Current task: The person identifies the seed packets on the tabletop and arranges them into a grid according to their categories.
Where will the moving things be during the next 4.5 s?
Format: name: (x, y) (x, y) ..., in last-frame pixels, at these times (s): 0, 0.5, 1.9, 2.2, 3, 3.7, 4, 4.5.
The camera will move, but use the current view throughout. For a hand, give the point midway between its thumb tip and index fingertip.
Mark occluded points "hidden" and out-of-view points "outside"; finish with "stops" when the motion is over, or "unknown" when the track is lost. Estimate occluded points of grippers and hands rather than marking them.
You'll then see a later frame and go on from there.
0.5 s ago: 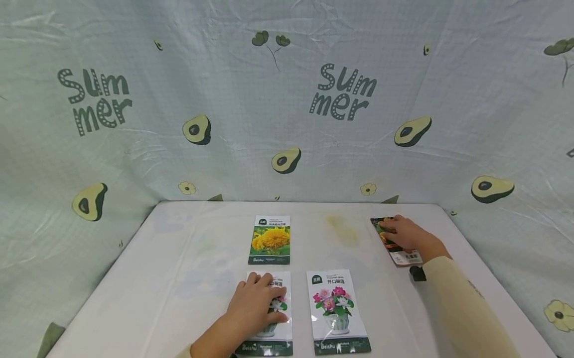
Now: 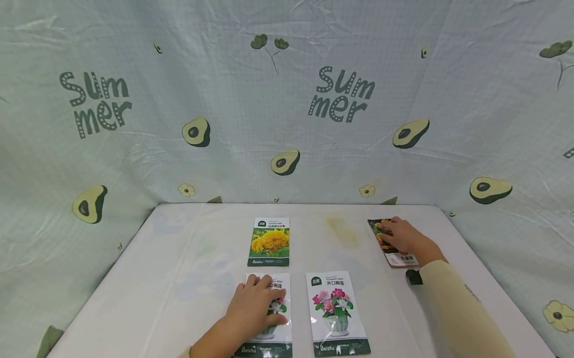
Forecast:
orange marigold seed packet: (393, 243) (392, 243) (386, 242) (385, 242) (378, 241) (375, 241) (374, 242) (369, 241)
right hand: (376, 230) (374, 230) (369, 232) (367, 231) (361, 230) (358, 231) (357, 230) (352, 231)

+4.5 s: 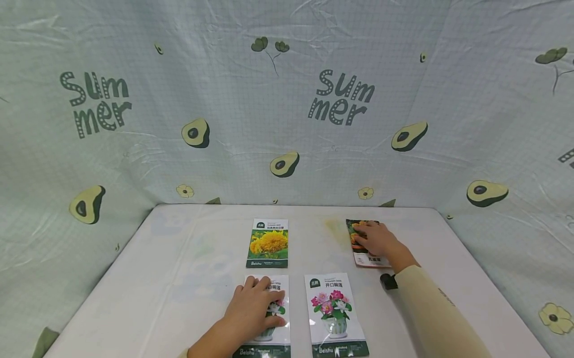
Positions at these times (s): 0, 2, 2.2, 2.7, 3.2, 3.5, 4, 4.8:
orange marigold seed packet: (368, 243) (352, 242) (349, 242) (347, 241) (342, 241) (340, 241) (333, 242) (329, 242)
right hand: (351, 233) (336, 232) (334, 232) (330, 232) (326, 231) (325, 231) (318, 234) (312, 234)

